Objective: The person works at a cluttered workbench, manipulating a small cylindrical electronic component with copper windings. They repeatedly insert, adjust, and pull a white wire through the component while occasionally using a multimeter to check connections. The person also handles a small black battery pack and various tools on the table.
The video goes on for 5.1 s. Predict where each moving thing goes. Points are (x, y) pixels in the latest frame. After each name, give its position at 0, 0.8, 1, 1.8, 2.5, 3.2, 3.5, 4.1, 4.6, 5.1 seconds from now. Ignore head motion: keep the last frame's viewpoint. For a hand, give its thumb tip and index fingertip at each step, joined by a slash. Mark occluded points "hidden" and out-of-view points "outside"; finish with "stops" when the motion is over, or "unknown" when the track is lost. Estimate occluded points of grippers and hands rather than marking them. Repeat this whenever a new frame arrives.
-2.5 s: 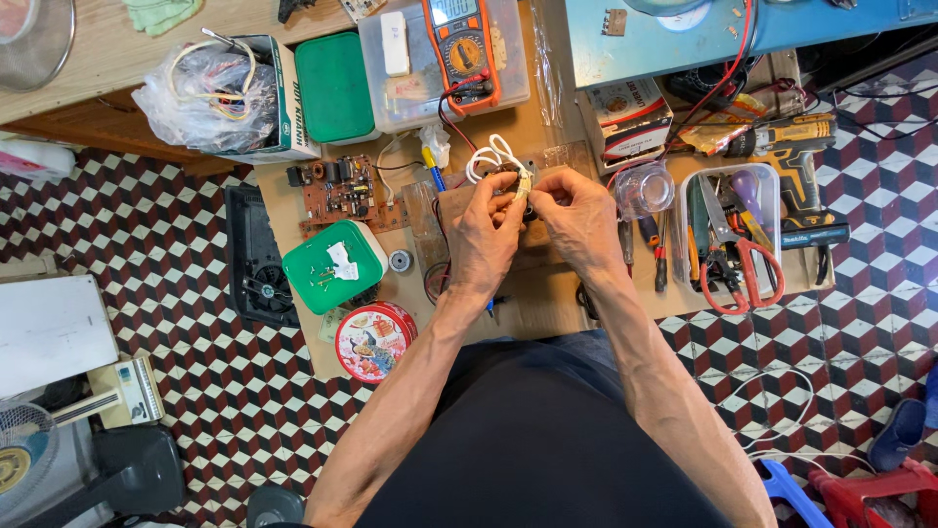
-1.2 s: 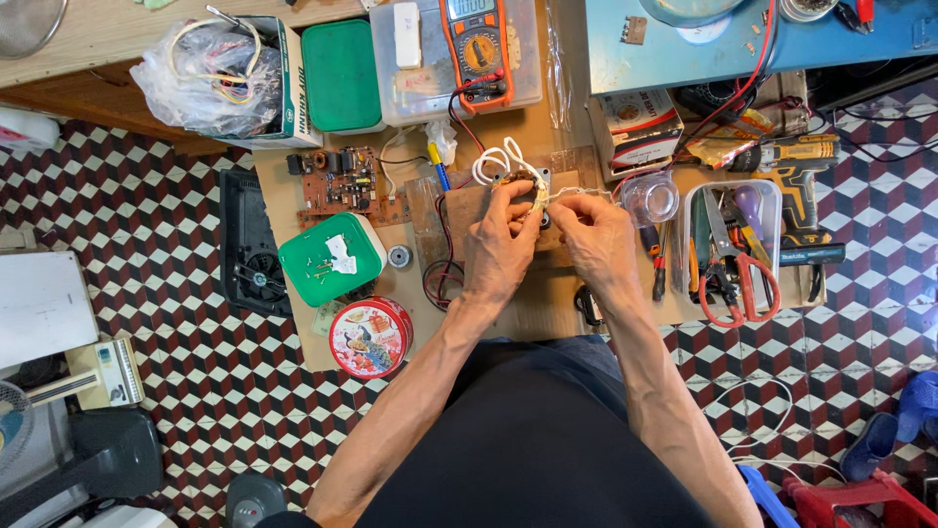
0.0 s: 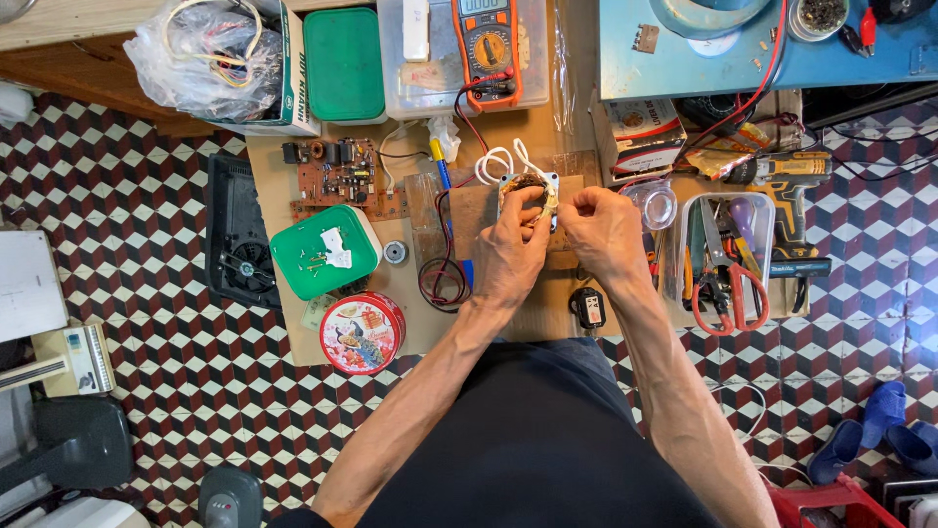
thin white lacing string: (564, 207) (565, 211) (568, 209) (557, 228) (617, 219) (634, 228) (627, 222) (623, 217) (621, 220) (616, 214)
left hand: (547, 221)/(538, 195) (548, 231)/(540, 208) stops
right hand: (565, 204)/(570, 210) (570, 207)/(574, 214) (584, 212)/(583, 202) (556, 230)/(559, 236) (567, 226)/(565, 225) (575, 230)/(571, 224) (560, 226)/(561, 227) (560, 227)/(562, 231) (557, 223)/(560, 246) (556, 227)/(562, 234)

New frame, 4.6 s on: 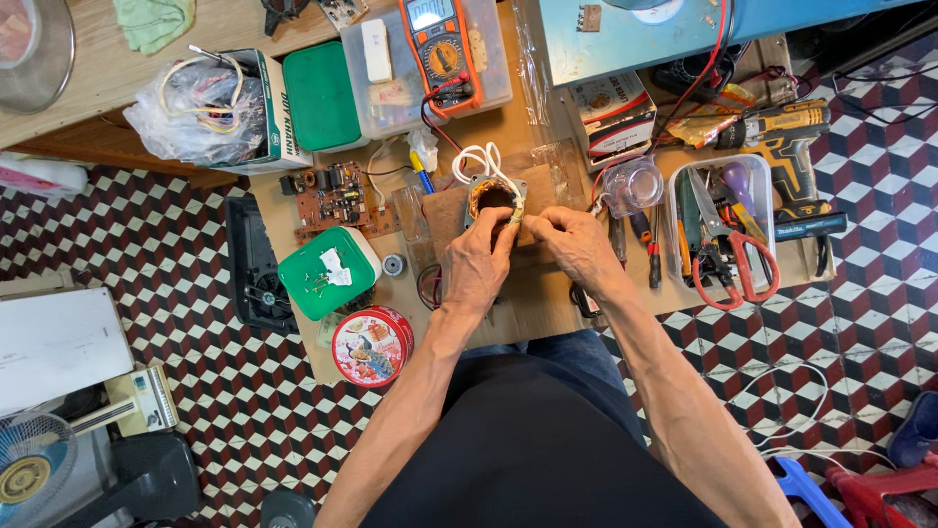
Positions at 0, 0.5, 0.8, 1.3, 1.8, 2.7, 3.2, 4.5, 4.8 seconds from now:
motor stator with copper windings and white leads: (495, 201) (492, 199) (493, 202) (497, 198) (496, 197) (485, 214) (465, 232) stops
thin white lacing string: (595, 208) (588, 202) (594, 206) (585, 219) (583, 213) (551, 254) (550, 269) (560, 352) (547, 348)
left hand: (513, 226)/(508, 212) (512, 226)/(506, 212) (512, 229)/(506, 215) (514, 221)/(506, 212) (513, 222)/(507, 217) (505, 237)/(480, 213) (571, 298)/(580, 287) (567, 475)/(562, 452) (567, 471)/(551, 433)
right hand: (530, 219)/(539, 242) (530, 223)/(538, 230) (529, 224)/(537, 232) (526, 226)/(527, 241) (520, 230)/(529, 243) (572, 294)/(557, 273) (604, 349)/(584, 347) (599, 423)/(586, 431) (587, 437)/(577, 441)

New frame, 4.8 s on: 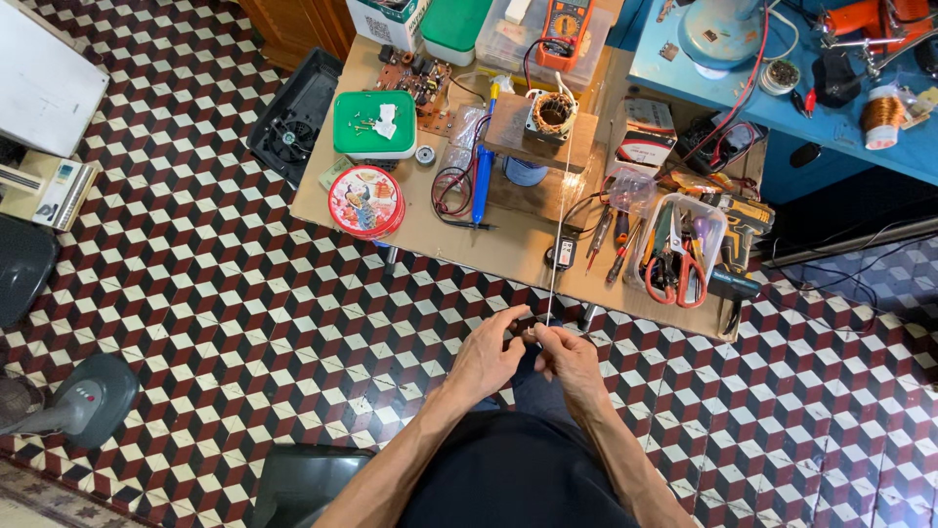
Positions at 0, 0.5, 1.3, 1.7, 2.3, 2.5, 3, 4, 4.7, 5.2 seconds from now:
motor stator with copper windings and white leads: (553, 113) (553, 113) (553, 113) (553, 113) (553, 113) (546, 122) (564, 93) (608, 45) (622, 28) (630, 37)
thin white lacing string: (558, 235) (560, 237) (569, 216) (598, 204) (593, 175) (595, 170) (591, 161) (615, 103) (666, 59) (675, 50)
left hand: (519, 340)/(522, 307) (527, 348)/(528, 351) (521, 307)/(513, 303) (538, 258)/(535, 258) (535, 180)/(531, 110) (537, 180)/(532, 114) (554, 156)/(554, 97) (583, 121)/(584, 62) (601, 52)/(600, 79) (597, 50)/(613, 88)
right hand: (543, 330)/(530, 338) (544, 331)/(533, 343) (532, 318)/(527, 313) (550, 275)/(550, 268) (584, 196)/(579, 198) (584, 184)/(580, 186) (590, 168)/(587, 172) (616, 124)/(612, 125) (653, 63)/(649, 68) (654, 53)/(647, 57)

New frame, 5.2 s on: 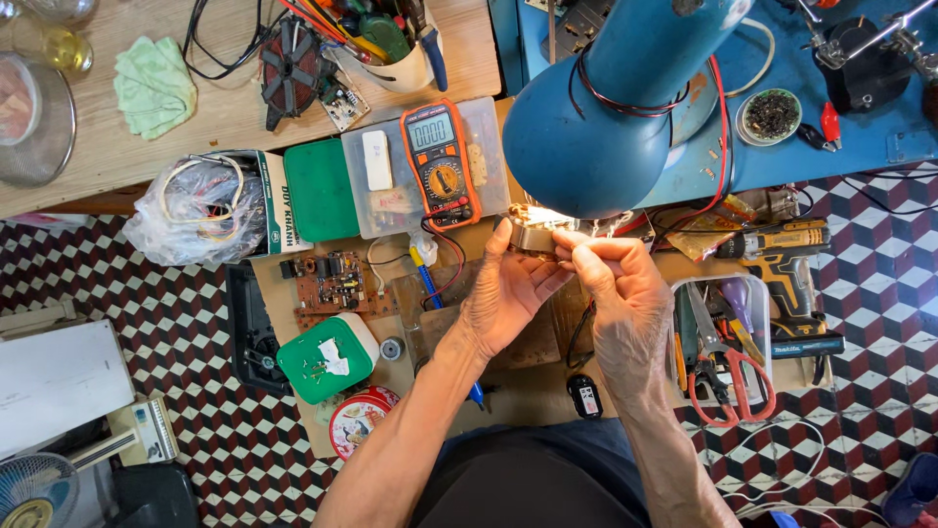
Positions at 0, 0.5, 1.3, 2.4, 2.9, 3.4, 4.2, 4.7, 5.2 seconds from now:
motor stator with copper windings and white leads: (539, 235) (547, 240) (521, 263) (526, 275) (527, 275) (548, 258) (548, 239) (543, 236) (534, 235)
thin white lacing string: (616, 223) (640, 201) (599, 233) (602, 240) (599, 230) (599, 223) hidden hidden hidden
left hand: (502, 225)/(550, 230) (513, 230)/(546, 235) (511, 262)/(517, 261) (521, 275)/(521, 272) (514, 273)/(531, 277) (529, 248)/(545, 248) (519, 208)/(546, 210) (516, 211)/(545, 216) (510, 218)/(540, 227)
right hand: (586, 252)/(578, 245) (601, 244)/(592, 234) (555, 281)/(559, 258) (560, 280)/(560, 268) (557, 278)/(554, 268) (574, 253)/(574, 241) (569, 212)/(579, 216) (565, 218)/(574, 225) (553, 216)/(560, 212)

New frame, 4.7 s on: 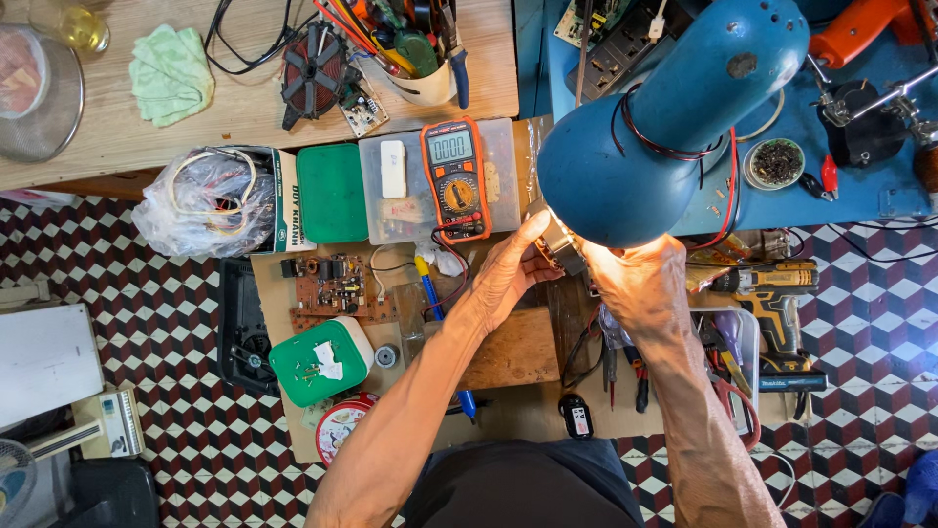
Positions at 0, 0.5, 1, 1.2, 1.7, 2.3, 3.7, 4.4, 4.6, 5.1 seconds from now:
motor stator with copper windings and white leads: (560, 246) (550, 245) (541, 240) (542, 249) (536, 263) (541, 274) (532, 275) (535, 269) stops
left hand: (534, 222)/(559, 230) (527, 229)/(553, 241) (520, 234)/(545, 238) (527, 248)/(540, 239) (554, 305)/(504, 236) (554, 319)/(518, 265) (547, 320)/(515, 262) (549, 315)/(520, 253) stops
right hand: (582, 232)/(589, 240) (571, 228)/(577, 225) (561, 239)/(561, 223) (576, 256)/(576, 239) (584, 284)/(584, 275) (591, 282)/(578, 285) (576, 278)/(563, 283) (575, 279)/(560, 280) (575, 281)/(559, 280) (576, 282)/(566, 287)

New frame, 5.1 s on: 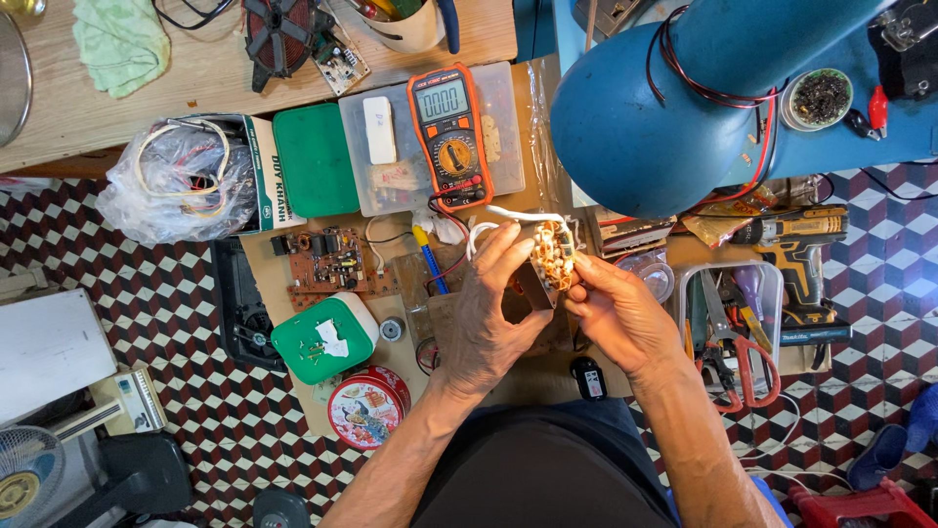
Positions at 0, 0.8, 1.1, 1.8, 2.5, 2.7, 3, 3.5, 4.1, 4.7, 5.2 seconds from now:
motor stator with copper windings and white leads: (545, 260) (520, 312) (505, 337) (493, 355) (498, 320) (502, 324) (499, 317) (491, 308) (496, 315) (506, 316) (518, 304)
thin white lacing string: hidden (593, 242) (555, 305) (564, 322) (559, 317) (558, 312) (547, 321) (524, 314) (525, 318) (555, 302) (556, 276)
left hand: (551, 307)/(525, 245) (525, 352)/(478, 298) (507, 361)/(469, 318) (518, 399)/(476, 368) (530, 336)/(514, 330) (530, 342)/(520, 334) (505, 333)/(494, 321) (492, 321)/(485, 302) (500, 327)/(492, 308) (522, 328)/(512, 317) (539, 318)/(523, 294)
right hand: (585, 257)/(574, 263) (571, 315)/(561, 309) (550, 343)/(543, 339) (594, 369)/(581, 344) (580, 338)/(571, 330) (576, 329)/(567, 321) (574, 333)/(566, 324) (530, 323)/(536, 314) (525, 328)/(534, 324) (543, 330)/(548, 324) (564, 307)/(561, 295)

